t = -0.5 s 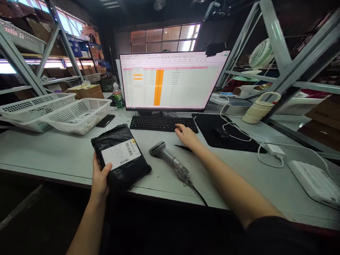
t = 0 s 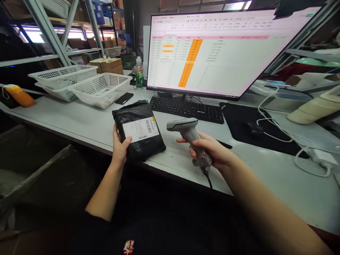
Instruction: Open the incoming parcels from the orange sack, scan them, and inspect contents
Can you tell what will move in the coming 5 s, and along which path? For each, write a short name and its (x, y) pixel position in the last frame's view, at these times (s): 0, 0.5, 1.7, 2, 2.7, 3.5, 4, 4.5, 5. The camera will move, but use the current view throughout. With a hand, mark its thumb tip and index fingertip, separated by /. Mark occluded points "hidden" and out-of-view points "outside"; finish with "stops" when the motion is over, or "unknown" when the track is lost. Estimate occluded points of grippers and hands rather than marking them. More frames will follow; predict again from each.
small black plastic mailer: (139, 130) (139, 130) (136, 131) (137, 131) (139, 130) (143, 133) (135, 131) (146, 141) (146, 144)
grey barcode scanner: (192, 140) (200, 138) (196, 139) stops
slim black utility knife: (223, 144) (223, 144) (223, 144) (223, 144) (185, 131) (147, 118) (187, 131) (216, 141) (216, 141)
left hand: (133, 135)/(118, 121) (132, 135)/(118, 121) (132, 135)/(117, 121) (131, 134)/(116, 121) (133, 122)/(125, 101) (128, 109)/(128, 111) (114, 113)/(116, 114) (128, 115)/(128, 118) (132, 115)/(132, 119)
right hand: (189, 141)/(182, 134) (198, 149)/(183, 136) (208, 117)/(205, 113) (211, 117)/(208, 111) (176, 123)/(173, 120) (157, 122)/(145, 115) (204, 113)/(197, 110) (149, 122)/(145, 117) (142, 126)/(143, 126)

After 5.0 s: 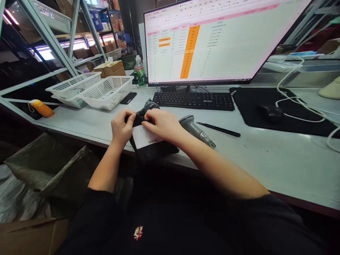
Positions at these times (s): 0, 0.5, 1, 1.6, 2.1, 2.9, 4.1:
small black plastic mailer: (150, 139) (155, 151) (153, 160) (164, 144) (155, 149) (147, 152) (156, 153)
light blue product box: hidden hidden hidden hidden (156, 149) (147, 149) (162, 143)
left hand: (134, 113)/(135, 117) (145, 127)/(145, 129) (133, 113)/(135, 111) (157, 165)/(154, 150) (130, 141)/(124, 139) (154, 133)/(155, 125) (159, 143)/(154, 144)
right hand: (144, 122)/(145, 122) (149, 130)/(148, 131) (145, 148)/(152, 145) (153, 154)/(169, 152) (173, 154)/(191, 156) (152, 164)/(152, 148) (173, 166)/(174, 155)

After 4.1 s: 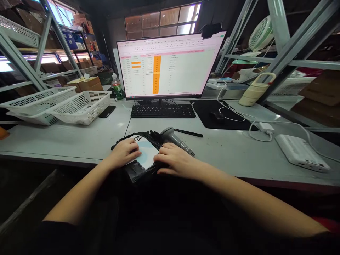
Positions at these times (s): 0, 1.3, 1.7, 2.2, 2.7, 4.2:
small black plastic mailer: (139, 161) (138, 153) (130, 164) (146, 172) (122, 173) (122, 172)
grey barcode scanner: (176, 140) (176, 140) (176, 140) (176, 140) (176, 140) (191, 138)
light blue product box: (143, 152) (139, 146) (129, 147) (138, 146) (149, 139) (140, 142)
left hand: (141, 151)/(137, 154) (143, 178)/(136, 169) (62, 165)/(94, 151) (133, 161)/(131, 157) (114, 147)/(110, 145) (106, 171)/(90, 159)
right hand: (155, 172)/(156, 160) (158, 163)/(148, 144) (144, 156)/(139, 154) (139, 152)/(133, 138) (151, 115)/(150, 112) (184, 136)/(182, 129)

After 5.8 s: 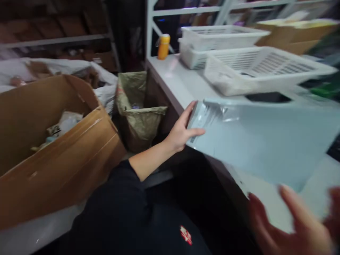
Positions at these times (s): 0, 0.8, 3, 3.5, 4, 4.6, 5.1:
large black plastic mailer: hidden hidden hidden hidden outside (292, 167) (303, 176)
left hand: (203, 120)/(191, 99) (244, 150)/(248, 141) unknown

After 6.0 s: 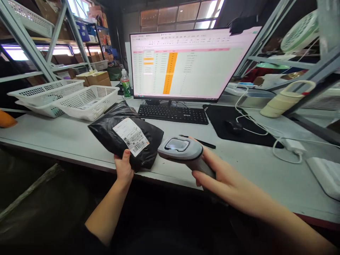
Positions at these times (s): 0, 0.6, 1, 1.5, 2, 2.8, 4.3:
grey barcode scanner: (194, 161) (192, 153) stops
slim black utility knife: (199, 142) (199, 142) (199, 142) (194, 140) (173, 117) (153, 123) (151, 111)
large black plastic mailer: (126, 135) (118, 136) (120, 137) (124, 136) (144, 138) (142, 153) (129, 146)
left hand: (128, 147)/(122, 142) (111, 145)/(113, 136) (110, 147)/(116, 138) (113, 144)/(120, 140) (128, 154)/(127, 145) (131, 136)/(131, 123) (77, 113)/(88, 105)
right hand: (190, 167)/(183, 138) (197, 125)/(194, 120) (193, 122)/(191, 118) (198, 143)/(191, 135) (166, 120)/(164, 119) (138, 135)/(139, 132) (142, 118)/(148, 124)

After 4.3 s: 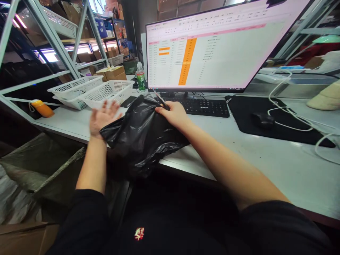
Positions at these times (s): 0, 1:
large black plastic mailer: (142, 135) (150, 137)
left hand: (101, 103)/(108, 97) (128, 123)/(128, 129)

